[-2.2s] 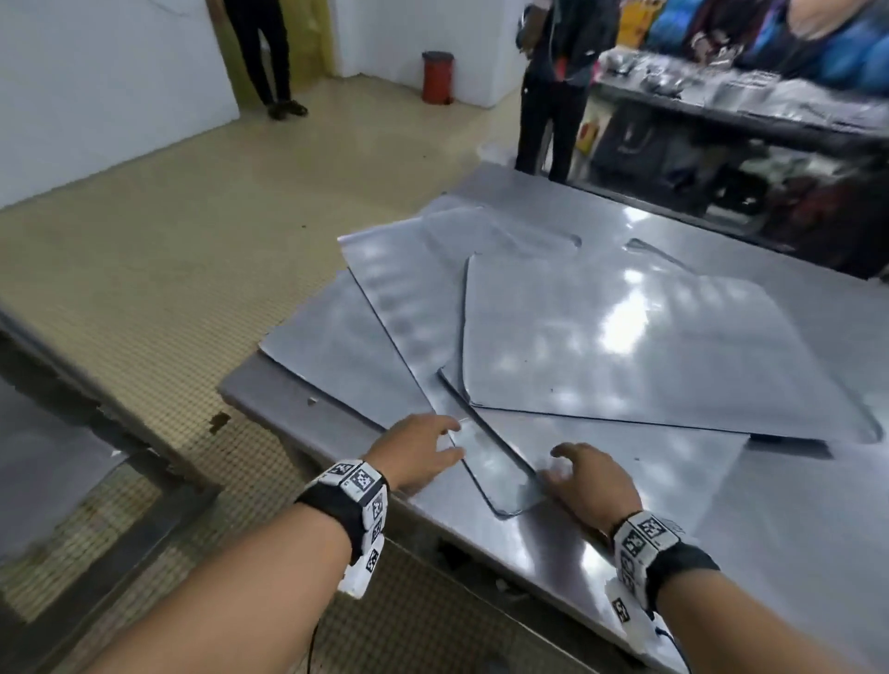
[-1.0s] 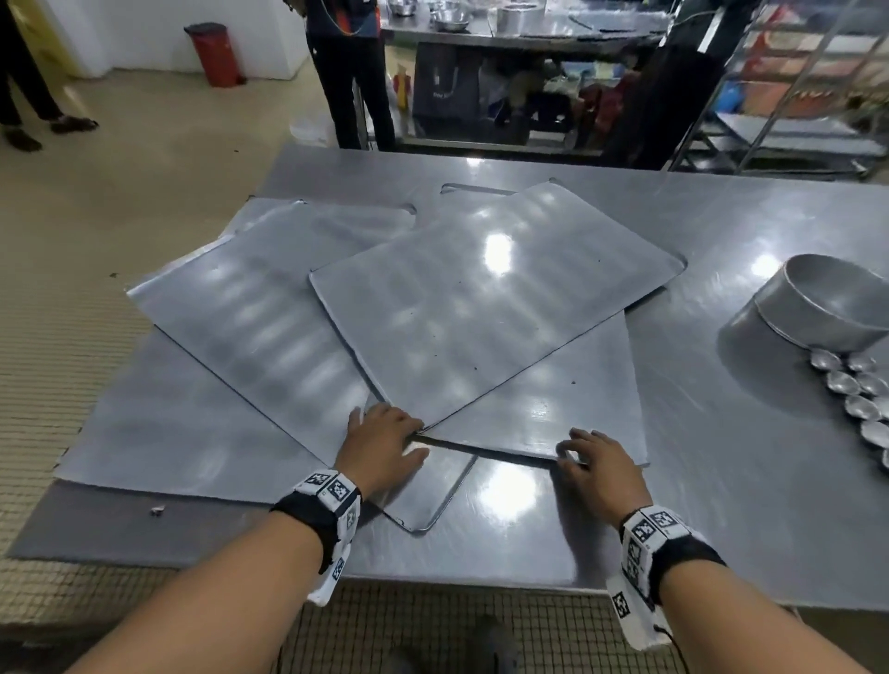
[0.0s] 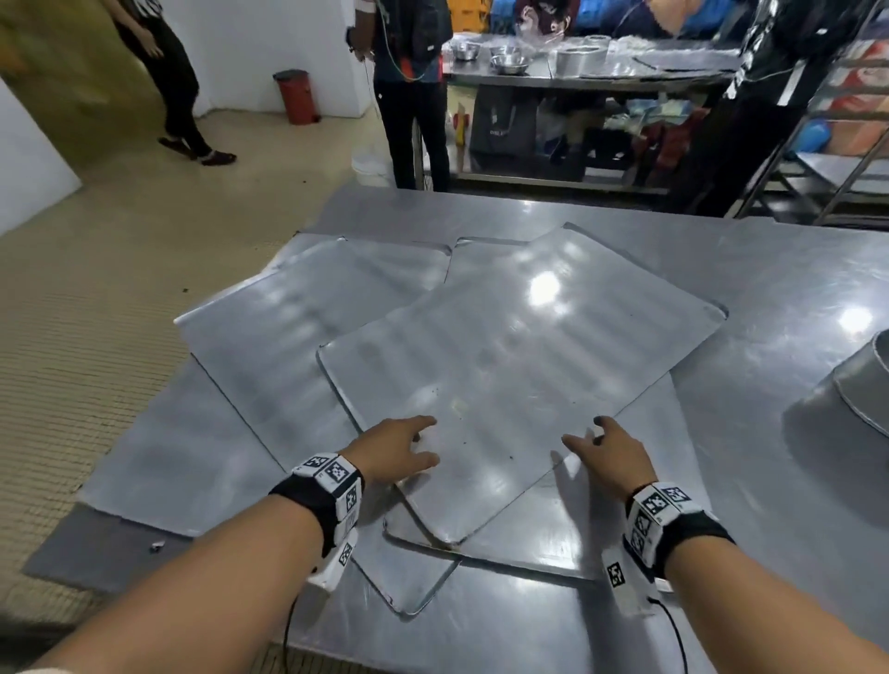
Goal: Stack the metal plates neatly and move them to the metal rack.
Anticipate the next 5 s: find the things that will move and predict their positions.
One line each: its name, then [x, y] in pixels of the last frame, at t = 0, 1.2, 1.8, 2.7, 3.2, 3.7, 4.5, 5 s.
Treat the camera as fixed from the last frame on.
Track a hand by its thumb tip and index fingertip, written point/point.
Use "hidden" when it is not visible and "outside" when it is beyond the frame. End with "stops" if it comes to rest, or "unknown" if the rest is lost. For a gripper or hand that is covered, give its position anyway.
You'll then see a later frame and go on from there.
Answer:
flat metal baking sheet: [514, 354] [519, 384] [502, 382] [526, 380] [531, 379] [541, 371] [567, 384] [573, 409]
left hand: [440, 456]/[437, 414] [424, 327]/[406, 301] [411, 343]/[384, 316] [436, 370]/[412, 359] [450, 351]/[425, 342] [459, 356]/[439, 345] [488, 433]/[469, 414] [492, 471]/[470, 444]
right hand: [565, 436]/[595, 421] [570, 403]/[620, 392] [591, 378]/[631, 364] [637, 394]/[667, 381] [648, 369]/[666, 374] [674, 371]/[697, 357] [747, 481]/[752, 482] [766, 535]/[776, 528]

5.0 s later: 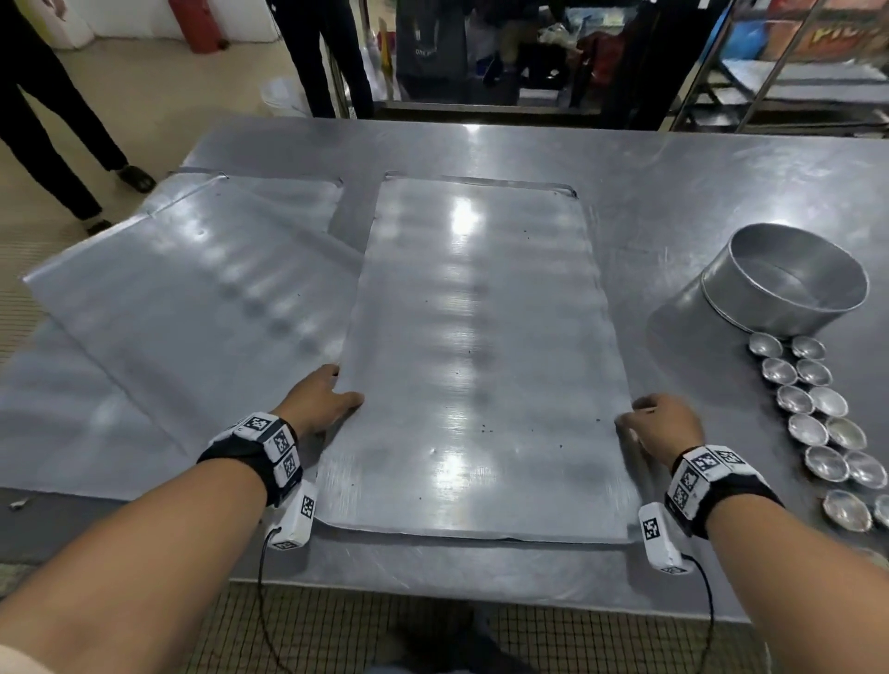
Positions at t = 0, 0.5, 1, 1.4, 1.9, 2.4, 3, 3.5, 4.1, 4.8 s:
flat metal baking sheet: [472, 333] [472, 334] [482, 332] [486, 332] [479, 331] [478, 324] [489, 309] [490, 318] [512, 333] [556, 345]
flat metal baking sheet: [501, 531] [501, 531] [501, 531] [501, 531] [501, 531] [501, 531] [501, 531] [501, 531] [501, 531] [586, 548]
left hand: [362, 397]/[346, 374] [363, 404]/[353, 397] [375, 347]/[364, 343] [384, 329]/[353, 320] [377, 316]/[357, 308] [368, 301]/[349, 302] [380, 282]/[366, 282] [371, 354]/[363, 364] [421, 403]/[402, 407] [546, 571]/[516, 522]
right hand: [615, 424]/[627, 417] [605, 440]/[631, 424] [591, 351]/[611, 337] [594, 330]/[615, 317] [593, 337]/[613, 322] [589, 333]/[611, 317] [598, 316]/[608, 301] [615, 365]/[613, 362] [675, 473]/[688, 469] [654, 552]/[659, 508]

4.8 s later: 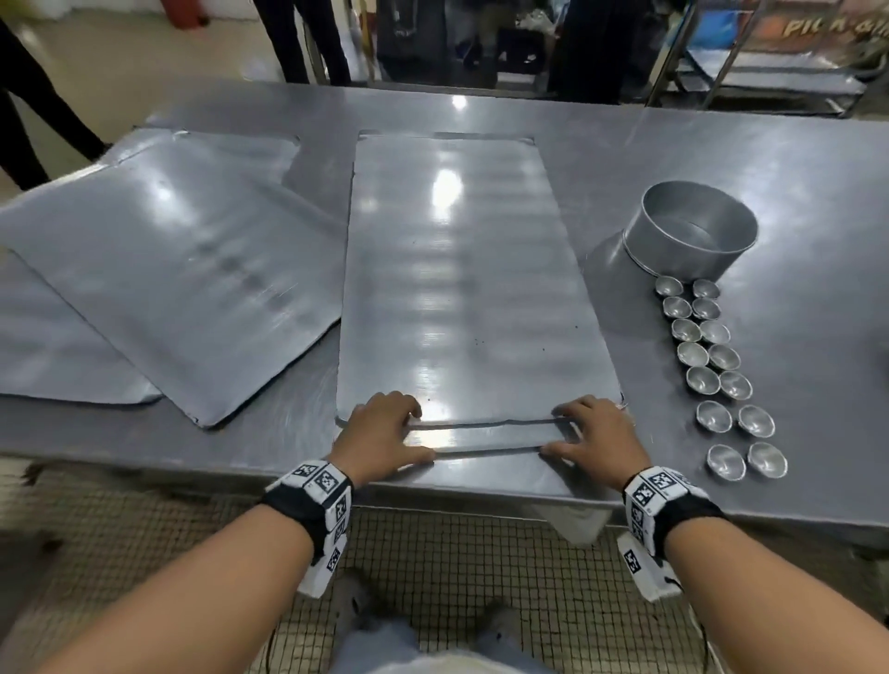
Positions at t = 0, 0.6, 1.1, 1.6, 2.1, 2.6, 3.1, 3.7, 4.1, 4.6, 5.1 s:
flat metal baking sheet: [461, 264] [482, 312] [475, 324] [468, 337] [475, 362] [501, 378] [509, 385] [511, 387] [518, 406] [525, 428] [538, 447]
left hand: [441, 454]/[422, 418] [442, 491]/[412, 460] [371, 461]/[324, 440] [361, 487]/[323, 456] [359, 504]/[316, 479] [387, 540]/[358, 505] [413, 552]/[375, 507] [392, 499]/[366, 495] [398, 528]/[370, 516] [399, 537]/[371, 527] [389, 532]/[366, 530]
right hand: [539, 444]/[551, 412] [551, 483]/[556, 458] [598, 442]/[625, 426] [599, 462]/[628, 449] [606, 513]/[651, 489] [630, 540]/[674, 510] [645, 490]/[653, 505] [645, 497]/[644, 514] [657, 530]/[667, 529] [670, 551]/[680, 552] [706, 540]/[703, 542]

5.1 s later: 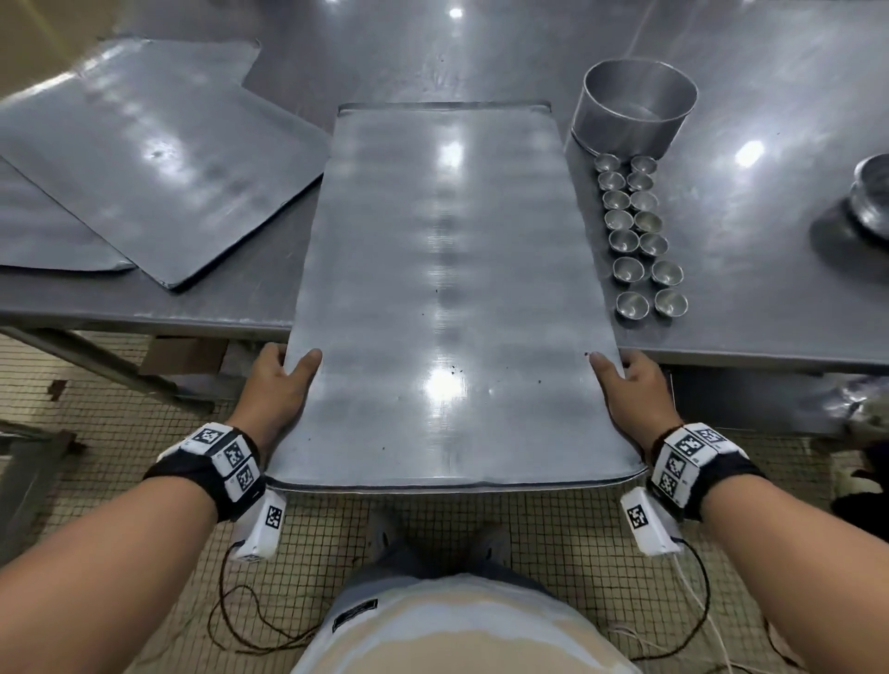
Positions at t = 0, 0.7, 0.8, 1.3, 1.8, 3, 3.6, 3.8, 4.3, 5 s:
flat metal baking sheet: [447, 278] [341, 119] [279, 81] outside outside outside outside outside outside outside
left hand: [317, 347]/[303, 353] [138, 275]/[128, 284] [41, 262]/[38, 276] outside outside outside outside outside outside outside
right hand: [593, 353]/[597, 362] [537, 182]/[544, 195] [491, 144]/[507, 162] outside/[23, 41] outside outside outside outside outside outside

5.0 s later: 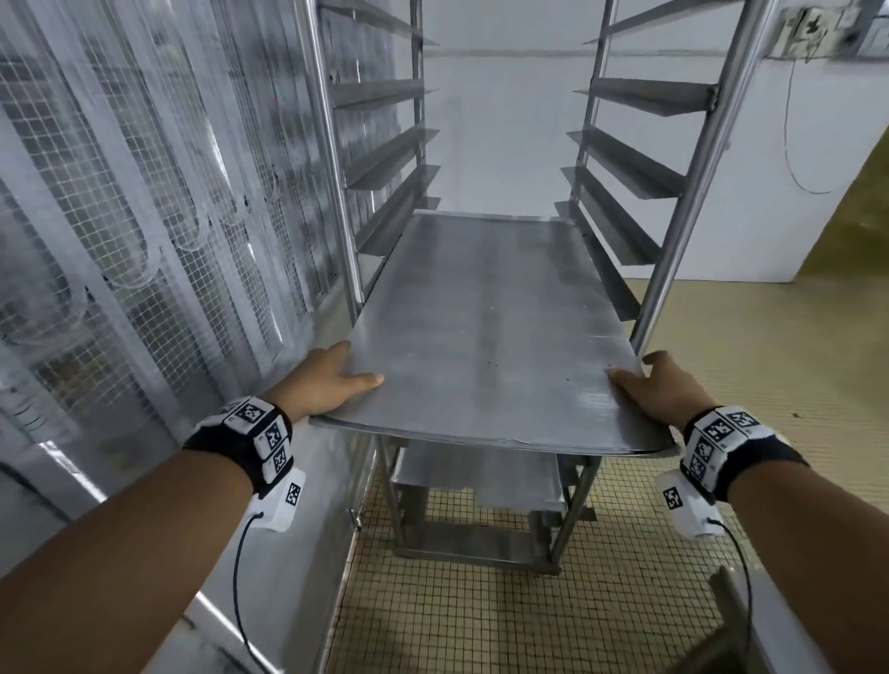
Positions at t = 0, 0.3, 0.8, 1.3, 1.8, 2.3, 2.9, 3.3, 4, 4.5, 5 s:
flat metal baking sheet: [489, 317] [495, 306] [493, 274] [487, 258] [509, 258] [509, 258] hidden hidden hidden hidden hidden
left hand: [382, 372]/[356, 347] [389, 451]/[392, 379] [418, 361]/[407, 357] [436, 311]/[424, 317] [454, 332]/[430, 302] [736, 540]/[734, 521] outside outside outside outside outside
right hand: [609, 367]/[642, 367] [557, 459]/[556, 413] [568, 364]/[567, 372] [558, 318]/[556, 324] [556, 369]/[565, 351] outside outside outside unknown

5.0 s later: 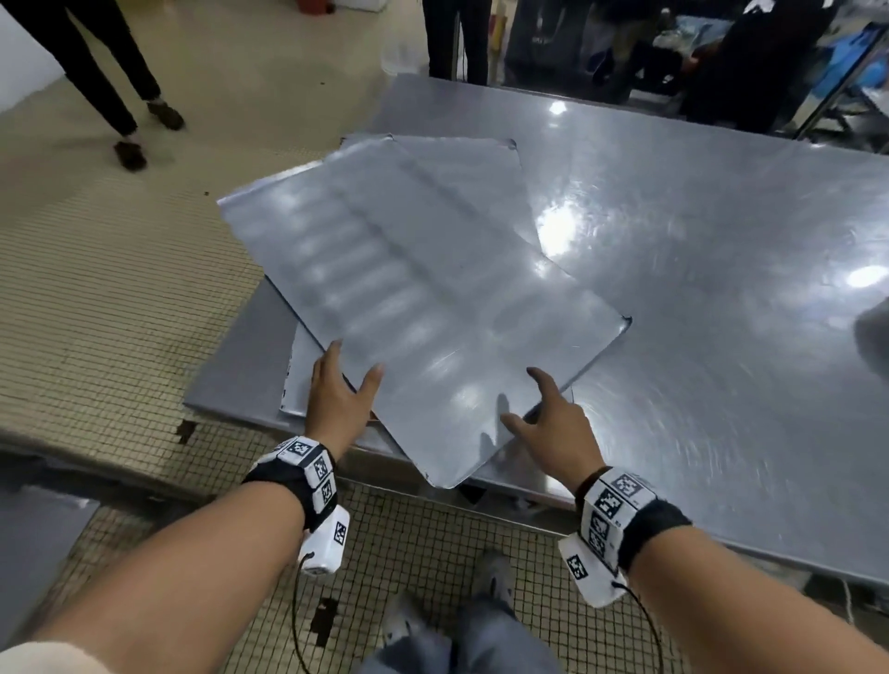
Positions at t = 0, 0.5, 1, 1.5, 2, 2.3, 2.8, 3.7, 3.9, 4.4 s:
flat metal baking sheet with bent rim: [417, 285] [420, 295] [433, 307] [427, 312] [431, 268] [433, 255] [429, 255] [518, 248] [532, 244] [547, 274]
flat metal baking sheet: [308, 368] [308, 368] [308, 368] [308, 368] [308, 368] [308, 368] [308, 368] [308, 368] [308, 368] [528, 441]
left hand: [381, 364]/[339, 339] [346, 336]/[308, 330] [334, 306]/[299, 301] [325, 292]/[308, 289] [338, 222]/[330, 207] [340, 212]/[338, 193] [326, 251]/[316, 264] [455, 310]/[434, 287] [499, 383]/[467, 338] [474, 440]/[453, 396]
right hand: [504, 410]/[530, 366] [506, 300]/[521, 280] [492, 238]/[503, 216] [487, 233]/[503, 219] [521, 234]/[536, 219] [530, 229]/[532, 215] [534, 266]/[537, 267] [596, 332]/[609, 312] [591, 383]/[602, 357] [607, 440]/[607, 410]

